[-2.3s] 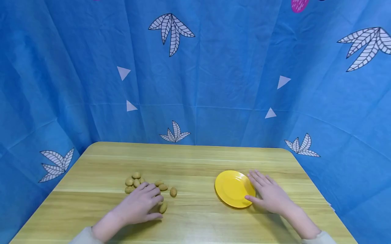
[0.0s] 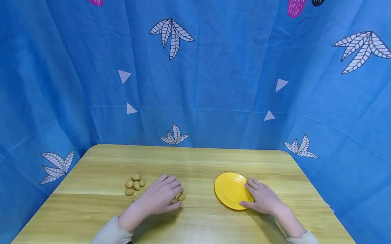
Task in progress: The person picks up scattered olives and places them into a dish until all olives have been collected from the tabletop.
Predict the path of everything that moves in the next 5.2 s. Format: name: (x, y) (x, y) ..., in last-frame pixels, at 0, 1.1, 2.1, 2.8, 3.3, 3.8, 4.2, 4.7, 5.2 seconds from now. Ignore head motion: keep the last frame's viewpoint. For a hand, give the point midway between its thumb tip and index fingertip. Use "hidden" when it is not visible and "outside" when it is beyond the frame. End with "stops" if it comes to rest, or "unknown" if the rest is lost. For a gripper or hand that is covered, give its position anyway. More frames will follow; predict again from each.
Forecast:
tan olive: (181, 197) (205, 182) (225, 172) (233, 176) (236, 179) stops
left hand: (183, 197) (205, 182) (226, 172) (234, 176) (237, 178) (239, 178) (239, 178) (239, 177) (232, 176)

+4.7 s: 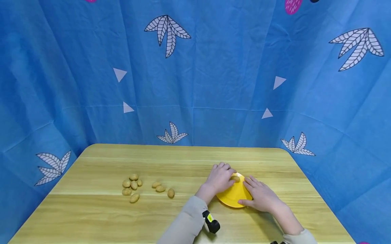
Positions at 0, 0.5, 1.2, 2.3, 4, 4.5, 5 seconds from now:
tan olive: (171, 193) (171, 193) (171, 193) hidden (174, 191) (182, 186) (195, 184)
left hand: (237, 176) (230, 174) (221, 178) (185, 188) (175, 192) (183, 187) (195, 186)

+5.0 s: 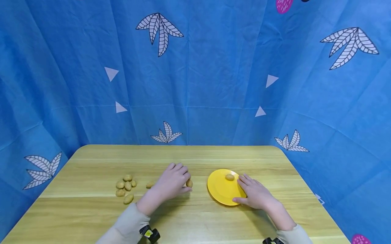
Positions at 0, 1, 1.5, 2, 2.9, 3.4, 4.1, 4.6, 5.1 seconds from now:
tan olive: (189, 183) (212, 181) (222, 179) (228, 180) (233, 186) (235, 185) stops
left hand: (190, 185) (214, 183) (222, 182) (228, 181) (235, 187) (237, 185) (237, 181) (236, 181) (230, 181)

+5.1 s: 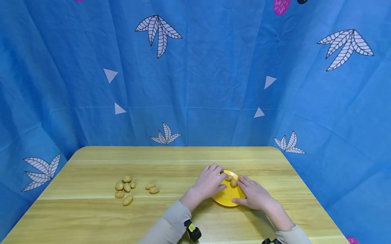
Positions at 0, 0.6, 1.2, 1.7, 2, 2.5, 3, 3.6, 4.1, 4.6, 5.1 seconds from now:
tan olive: (154, 190) (154, 190) (154, 190) (154, 190) (154, 190) (154, 190) (155, 190) (157, 189) (162, 186) (170, 184) (182, 180)
left hand: (228, 181) (216, 185) (197, 183) (183, 182) (172, 183) (158, 188) (155, 190) (157, 188) (163, 186) (171, 184) (183, 180)

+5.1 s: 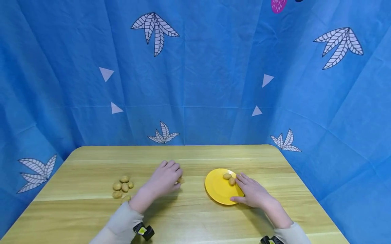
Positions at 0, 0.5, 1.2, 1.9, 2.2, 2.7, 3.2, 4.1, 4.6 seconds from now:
tan olive: (180, 180) (193, 179) (213, 183) (220, 180) stops
left hand: (181, 180) (194, 179) (213, 182) (219, 179) (220, 178) (222, 176) (221, 175) (214, 173) (201, 172)

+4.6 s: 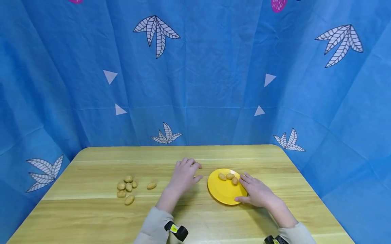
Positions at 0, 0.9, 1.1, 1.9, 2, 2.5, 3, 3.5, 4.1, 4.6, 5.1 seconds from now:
tan olive: (152, 185) hidden hidden (152, 185) (152, 185) (152, 185) (157, 179) (170, 176) (189, 181) (202, 185) (211, 183)
left hand: (203, 171) (169, 177) (163, 178) (153, 184) (153, 185) (154, 184) (159, 179) (171, 177) (191, 181) (203, 185) (212, 184)

